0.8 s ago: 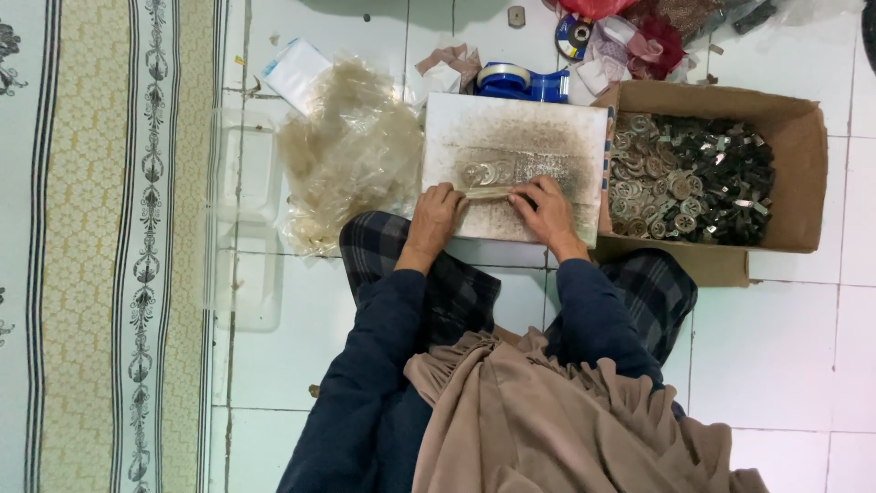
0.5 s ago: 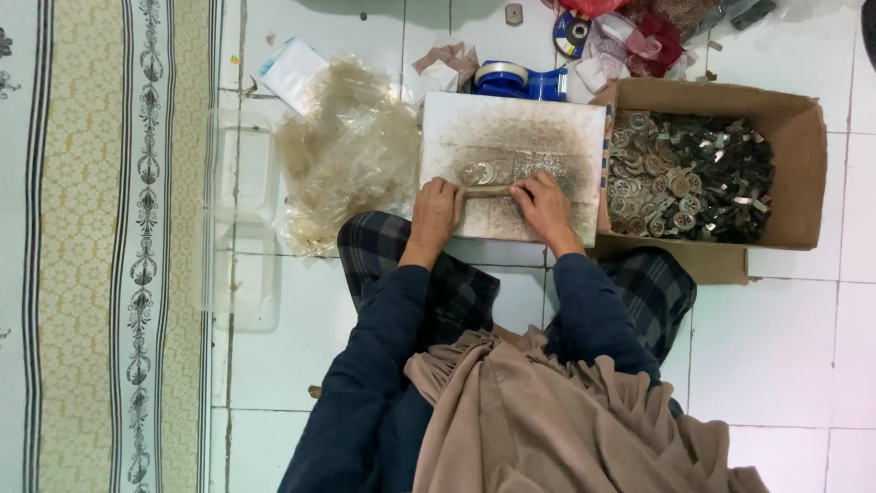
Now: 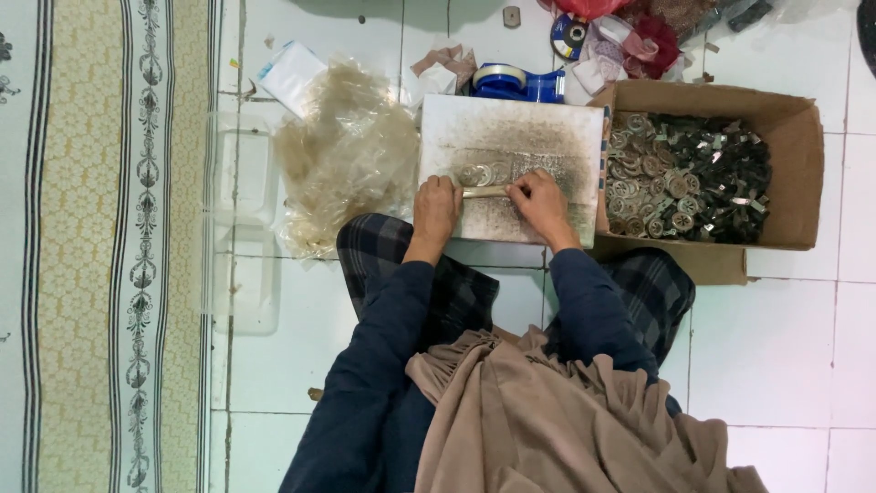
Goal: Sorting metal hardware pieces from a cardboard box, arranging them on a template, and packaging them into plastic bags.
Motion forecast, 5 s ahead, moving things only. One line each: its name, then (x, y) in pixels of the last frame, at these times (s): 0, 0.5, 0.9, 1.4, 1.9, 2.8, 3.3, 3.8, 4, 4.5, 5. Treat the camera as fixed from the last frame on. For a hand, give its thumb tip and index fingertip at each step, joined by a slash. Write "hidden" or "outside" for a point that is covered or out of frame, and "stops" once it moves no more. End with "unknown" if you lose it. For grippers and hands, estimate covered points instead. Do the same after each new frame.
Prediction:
strip of clear adhesive tape: hidden hidden hidden hidden hidden hidden hidden (564, 83) (571, 77) (578, 76) (583, 75)
left hand: (460, 190)/(449, 191) (474, 196)/(489, 185) (477, 204)/(488, 188) (488, 216)/(492, 192) (491, 231)/(492, 203) (486, 237)/(495, 208) (488, 235)/(494, 207) stops
right hand: (507, 191)/(517, 191) (503, 192)/(519, 192) (505, 191)/(518, 192) (506, 190)/(519, 191) (547, 159)/(553, 158) (563, 91)/(561, 85) (561, 90)/(565, 92) (572, 87)/(565, 84) (584, 83)/(579, 71) (583, 88)/(592, 73) (593, 82)/(602, 68)

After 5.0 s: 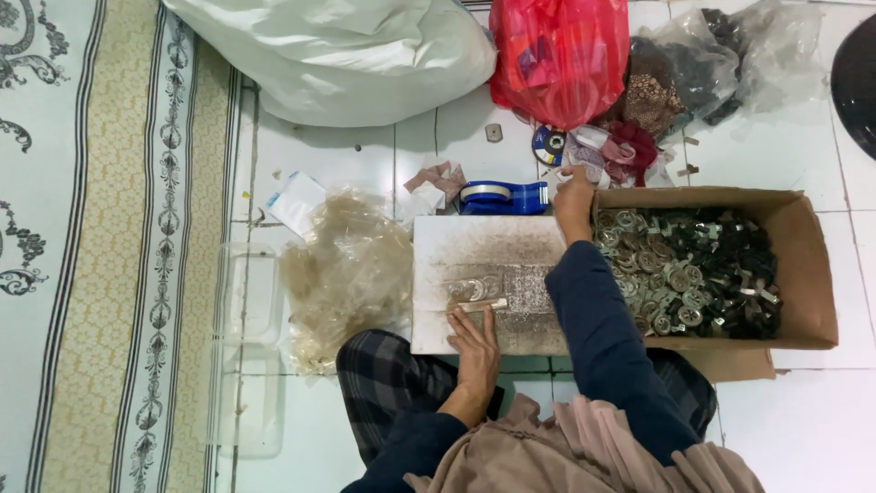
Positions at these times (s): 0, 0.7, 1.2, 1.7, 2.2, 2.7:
strip of clear adhesive tape: (549, 181) (537, 242) (487, 296) (489, 295) (483, 301) hidden
right hand: (559, 185)/(564, 174) (528, 251)/(538, 228) (489, 303)/(493, 282) (485, 301)/(502, 276) (481, 306)/(495, 271) (479, 305)/(492, 260)

